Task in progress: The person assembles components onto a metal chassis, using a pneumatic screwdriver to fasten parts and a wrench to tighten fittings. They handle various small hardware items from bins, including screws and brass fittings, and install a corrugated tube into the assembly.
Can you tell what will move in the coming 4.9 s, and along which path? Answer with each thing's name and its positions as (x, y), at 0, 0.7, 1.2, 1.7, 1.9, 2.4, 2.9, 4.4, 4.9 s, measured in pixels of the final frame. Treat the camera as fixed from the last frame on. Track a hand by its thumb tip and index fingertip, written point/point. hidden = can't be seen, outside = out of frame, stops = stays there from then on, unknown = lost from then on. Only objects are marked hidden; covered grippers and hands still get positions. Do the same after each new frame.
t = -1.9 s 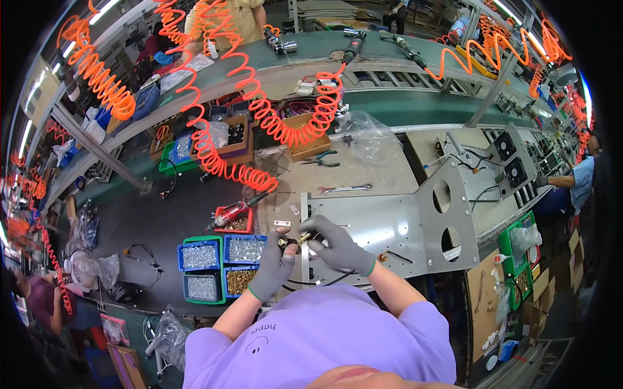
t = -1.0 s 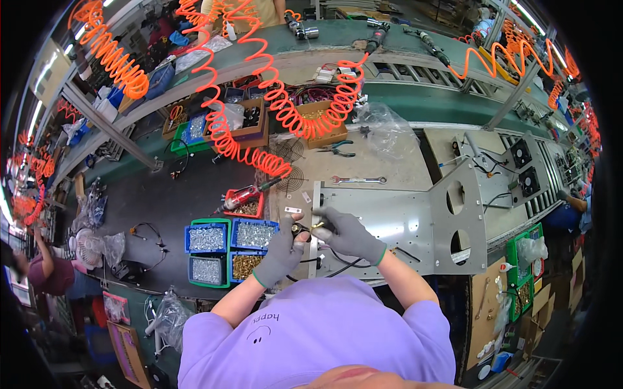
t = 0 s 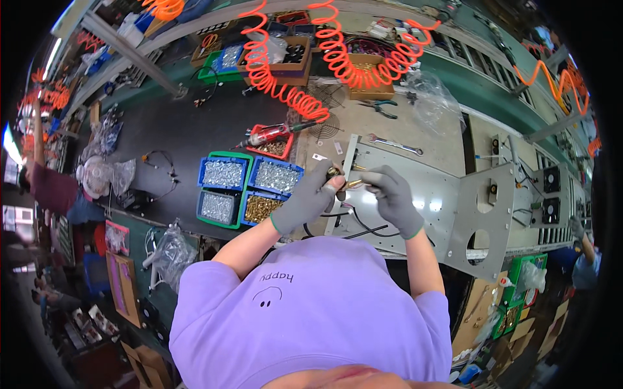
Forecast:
solenoid valve with brass fitting and black tubes: (337, 177) (389, 188) (393, 197) (385, 202) (385, 202) (383, 201) (364, 187) (335, 173) (439, 179)
left hand: (338, 177)/(338, 175) (380, 193)/(377, 172) (265, 164)/(263, 163) (300, 165)/(297, 163) (313, 155)/(313, 150) (317, 149)/(318, 145) (343, 153)/(345, 153) (344, 165)/(349, 158) (440, 185)/(442, 181)
right hand: (372, 186)/(364, 177) (406, 180)/(399, 171) (409, 187)/(406, 182) (400, 190)/(398, 184) (401, 190)/(397, 185) (397, 193)/(396, 189) (381, 179)/(382, 177) (391, 229)/(397, 222) (419, 282)/(420, 278)

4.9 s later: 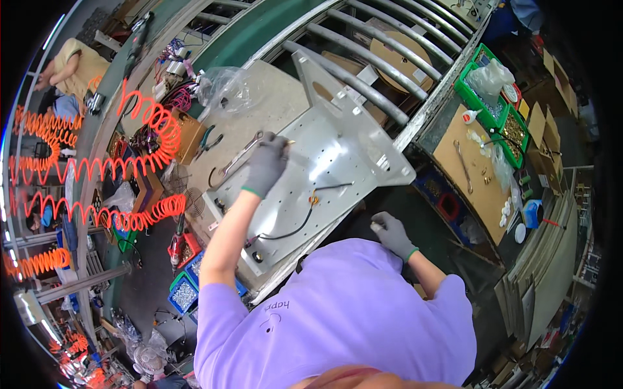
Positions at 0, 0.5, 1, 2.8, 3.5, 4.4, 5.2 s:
solenoid valve with brass fitting and black tubes: (279, 145) (308, 136) (319, 131) (326, 127) (328, 126) (325, 129) (327, 132)
left hand: (285, 148)/(285, 143) (317, 133)/(315, 132) (324, 130)/(322, 126) (321, 116)/(321, 122) (319, 115)/(319, 120) (315, 115)/(319, 120) (315, 120)/(318, 125)
right hand: (374, 225)/(374, 218) (355, 131)/(354, 130) (335, 125)/(332, 123) (328, 118)/(332, 126) (335, 113)/(330, 115) (330, 123)/(330, 124) (328, 122)/(329, 124)

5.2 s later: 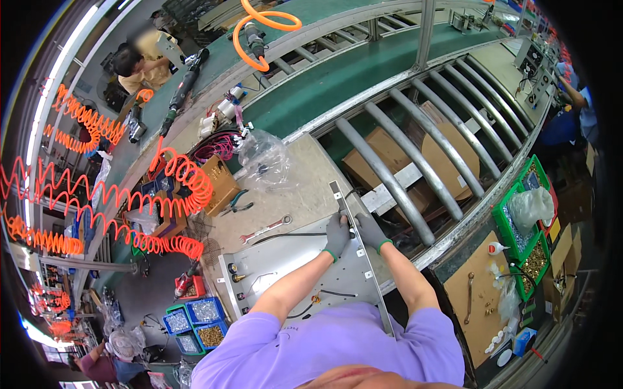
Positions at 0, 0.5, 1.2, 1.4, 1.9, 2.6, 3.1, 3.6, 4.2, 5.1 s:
solenoid valve with brass fitting and black tubes: (350, 230) (350, 230) (345, 225) (348, 226) (346, 225) (360, 219) (364, 219) stops
dark steel wrench: (469, 298) (469, 298) (469, 298) (469, 298) (460, 282) hidden hidden (379, 225) (380, 232) (481, 294)
left hand: (343, 215)/(345, 219) (344, 213)/(344, 217) (346, 226)/(346, 224) (347, 226)/(347, 224) (346, 223)/(346, 220) (366, 227)/(366, 224) (366, 235)/(367, 232) (368, 234)/(370, 231) (367, 219)/(368, 214) (341, 238)/(335, 236)
right hand: (354, 220)/(356, 221) (356, 226)/(354, 223) (377, 235)/(380, 227) (457, 265)/(466, 263) (457, 286)/(458, 283) (387, 224)/(385, 238) (377, 220)/(375, 234) (385, 229)/(380, 240) (385, 236)/(387, 251) (475, 303)/(485, 301)

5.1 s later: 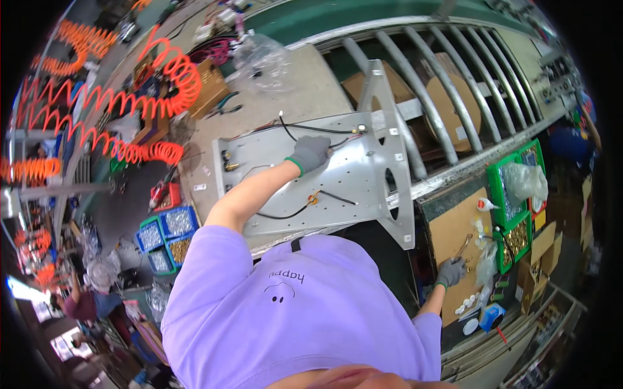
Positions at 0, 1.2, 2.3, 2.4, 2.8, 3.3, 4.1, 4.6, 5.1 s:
small brass nut: hidden hidden hidden hidden hidden hidden (226, 145) (250, 165) (250, 165)
left hand: (331, 151)/(324, 149) (243, 174)/(254, 176) (254, 190)/(250, 182) (253, 190)/(250, 182) (254, 192)/(250, 181) (251, 186)/(252, 180) (251, 199)/(251, 196) (255, 205)/(253, 200) (256, 205)/(254, 200)
right hand: (455, 257)/(464, 258) (267, 175)/(272, 172) (219, 78)/(214, 71) (220, 81)/(218, 76) (211, 80)/(212, 77) (232, 86)/(232, 82) (228, 148)/(228, 139) (250, 165)/(252, 163) (249, 165)/(252, 165)

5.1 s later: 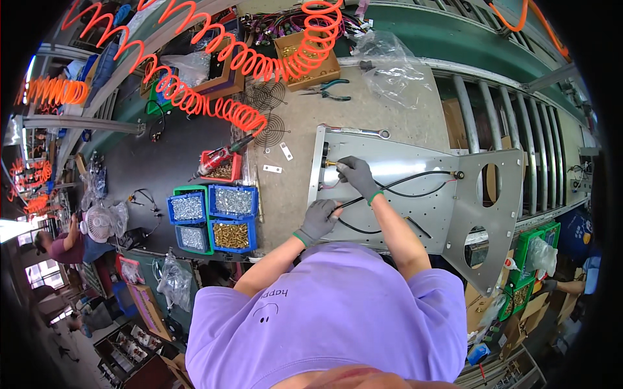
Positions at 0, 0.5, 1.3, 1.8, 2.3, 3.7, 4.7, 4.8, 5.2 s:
large gray-beige board: hidden hidden hidden outside outside outside (533, 321) (543, 304) (550, 237)
left hand: (341, 211)/(339, 205) (340, 211)/(339, 206) (341, 210)/(339, 204) (335, 145)/(334, 141) (347, 194)/(349, 182) outside (500, 322)/(522, 292) (509, 306)/(525, 274) (527, 244)/(526, 228)
right hand: (338, 164)/(338, 164) (348, 153)/(341, 154) (345, 155)/(346, 152) (383, 233)/(383, 223) (417, 359)/(415, 354) outside unknown

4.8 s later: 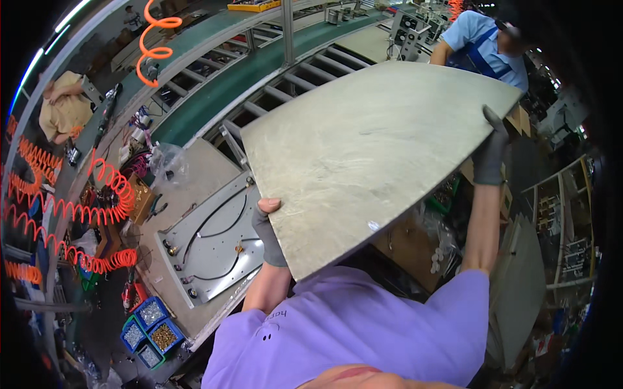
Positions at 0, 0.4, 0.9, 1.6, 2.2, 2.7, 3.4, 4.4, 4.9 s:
large gray-beige board: (368, 151) (342, 120) (299, 110) (303, 125) stops
small white plate with holes: (159, 280) (159, 280) (159, 280) (159, 280) (159, 280) (141, 267) (389, 236) (416, 243) (422, 240)
red-handled brush: (499, 255) (499, 255) (499, 255) (499, 255) (499, 255) (499, 255) (499, 254) (492, 268) (492, 277)
left hand: (274, 206)/(293, 170) (285, 155)/(291, 147) (319, 175)/(334, 173) (202, 262)/(203, 257) (164, 280)/(160, 278) (143, 265)/(145, 266) (396, 243)/(395, 245) (419, 250)/(417, 252) (425, 246)/(424, 249)
right hand: (487, 107)/(479, 96) (407, 68)/(399, 68) (355, 85)/(353, 80) (292, 69)/(286, 67) (291, 205)/(302, 187) (435, 268)/(451, 264) (499, 254)/(509, 247) (483, 253)/(484, 254) (488, 256)/(490, 256)

